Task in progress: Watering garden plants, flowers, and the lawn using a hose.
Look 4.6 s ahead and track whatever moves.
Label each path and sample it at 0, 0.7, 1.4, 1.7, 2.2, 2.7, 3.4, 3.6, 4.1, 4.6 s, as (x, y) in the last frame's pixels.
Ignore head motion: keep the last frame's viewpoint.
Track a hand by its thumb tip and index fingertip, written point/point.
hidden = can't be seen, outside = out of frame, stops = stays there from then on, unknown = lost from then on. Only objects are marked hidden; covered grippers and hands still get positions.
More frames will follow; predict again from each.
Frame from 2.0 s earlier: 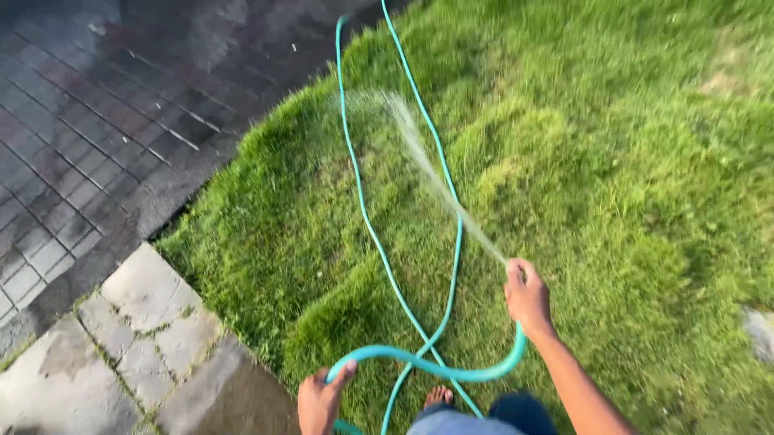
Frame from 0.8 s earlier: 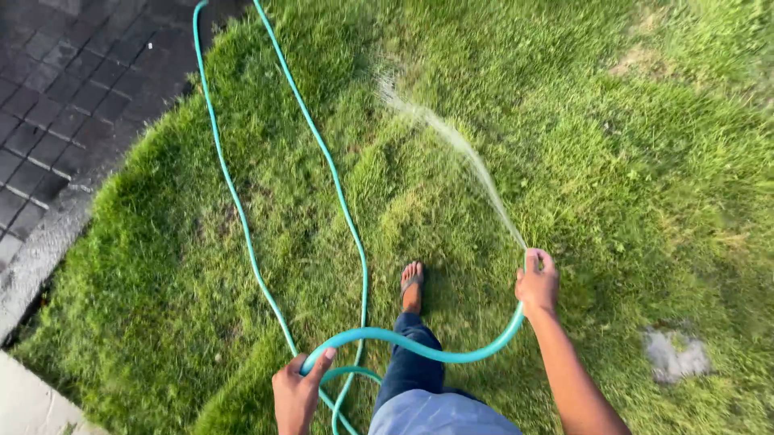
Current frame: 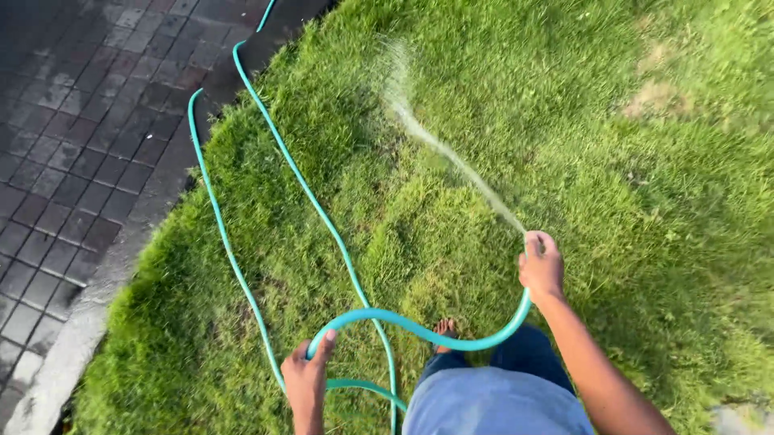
turquoise garden hose: (427, 335) (487, 205) (547, 117) (553, 106) (556, 131) (575, 137) (574, 164) (564, 178) (552, 197) (621, 212)
left hand: (330, 334)/(325, 356) (399, 242)/(386, 248) (461, 170)/(449, 193) (454, 167)/(443, 189) (464, 169)/(452, 189) (484, 151)/(468, 173) (486, 158)/(469, 175) (481, 160)/(464, 176) (465, 171)/(447, 186) (527, 185)/(505, 197)
right hand: (524, 235)/(522, 235) (565, 105)/(561, 109) outside/(641, 6) outside (683, 26)/(680, 29) (722, 69)/(717, 75) (732, 142)/(726, 145) (718, 164)/(716, 167) (703, 185)/(697, 186) outside

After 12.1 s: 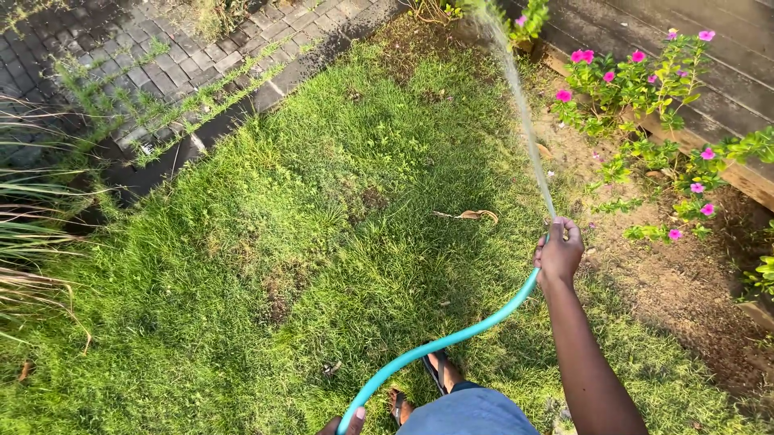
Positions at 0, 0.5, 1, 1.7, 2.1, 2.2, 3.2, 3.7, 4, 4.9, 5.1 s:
turquoise garden hose: (441, 343) (440, 351) (428, 374) (422, 409) (426, 420) (424, 424) (411, 432) outside outside outside outside
right hand: (558, 220)/(549, 219) (544, 221)/(535, 219) (466, 227)/(464, 228) (422, 256)/(421, 257) (406, 278)/(405, 278) (404, 276)/(403, 277) (357, 287)/(358, 289) (315, 298)/(316, 298) (280, 321)/(284, 320) (196, 410)/(200, 411) (200, 424)/(203, 423)

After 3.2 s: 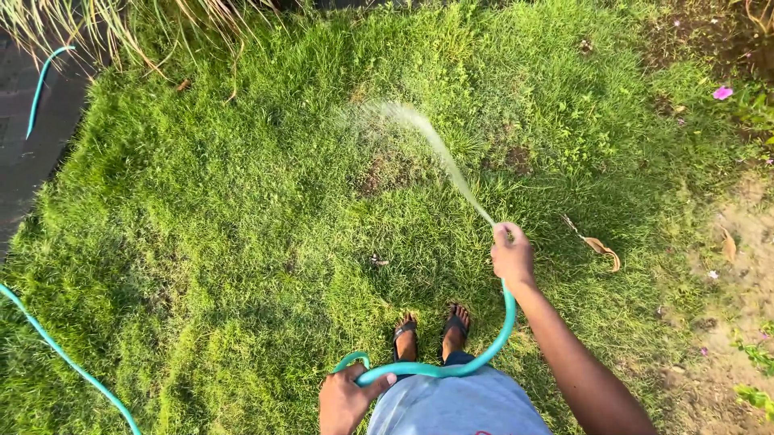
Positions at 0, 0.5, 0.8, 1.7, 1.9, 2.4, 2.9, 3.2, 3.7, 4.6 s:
turquoise garden hose: (457, 371) (446, 369) (437, 367) (400, 372) (402, 372) (423, 371) (433, 365) (437, 376) (435, 378) (451, 372)
left hand: (394, 380)/(369, 386) (393, 382)/(362, 396) (390, 387)/(365, 402) (369, 405)/(352, 423) (367, 407)/(350, 427) (364, 408)/(345, 428) (350, 377)/(337, 395) (351, 369)/(339, 379) (354, 376)/(341, 391) (370, 355)/(352, 368)
right hand: (496, 228)/(492, 229) (462, 208)/(459, 209) (423, 204)/(423, 205) (326, 217)/(324, 219) (318, 227)/(317, 229) (374, 223)/(375, 226) (482, 229)/(482, 229) (488, 249)/(488, 247) (479, 253)/(477, 247) (549, 276)/(549, 278)

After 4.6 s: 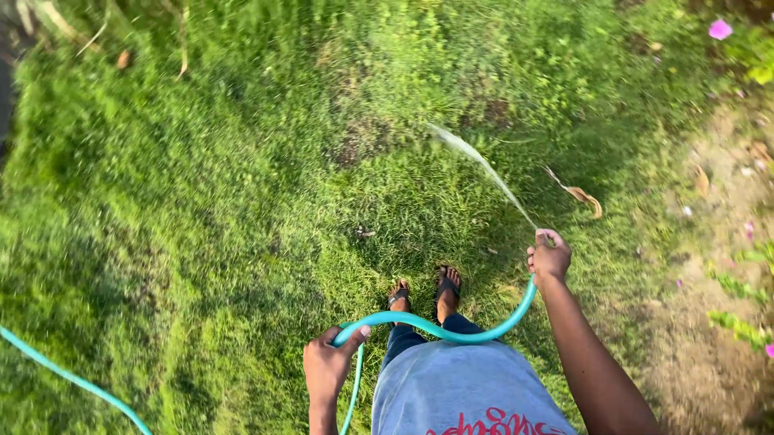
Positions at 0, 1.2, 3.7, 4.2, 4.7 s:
turquoise garden hose: (450, 336) (485, 319) (547, 398) outside outside
left hand: (368, 331)/(352, 345) (402, 296)/(379, 309) unknown
right hand: (539, 230)/(539, 232) (647, 305)/(643, 301) outside outside outside

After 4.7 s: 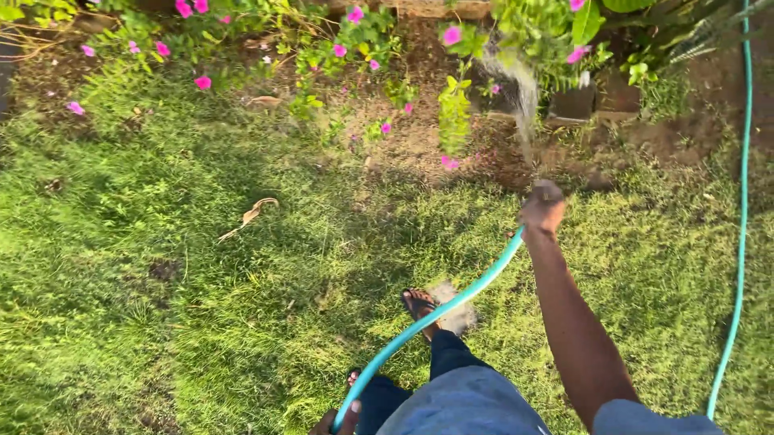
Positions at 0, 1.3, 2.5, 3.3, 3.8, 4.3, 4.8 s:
turquoise garden hose: (429, 318) (410, 372) (417, 369) (421, 386) stops
left hand: (354, 405)/(345, 424) outside outside outside outside outside outside
right hand: (545, 185)/(544, 180) (499, 256)/(497, 255) (460, 223)/(457, 220) (448, 249)/(446, 246) (430, 235)/(430, 229) (416, 227)/(412, 227) (407, 223)/(403, 224)

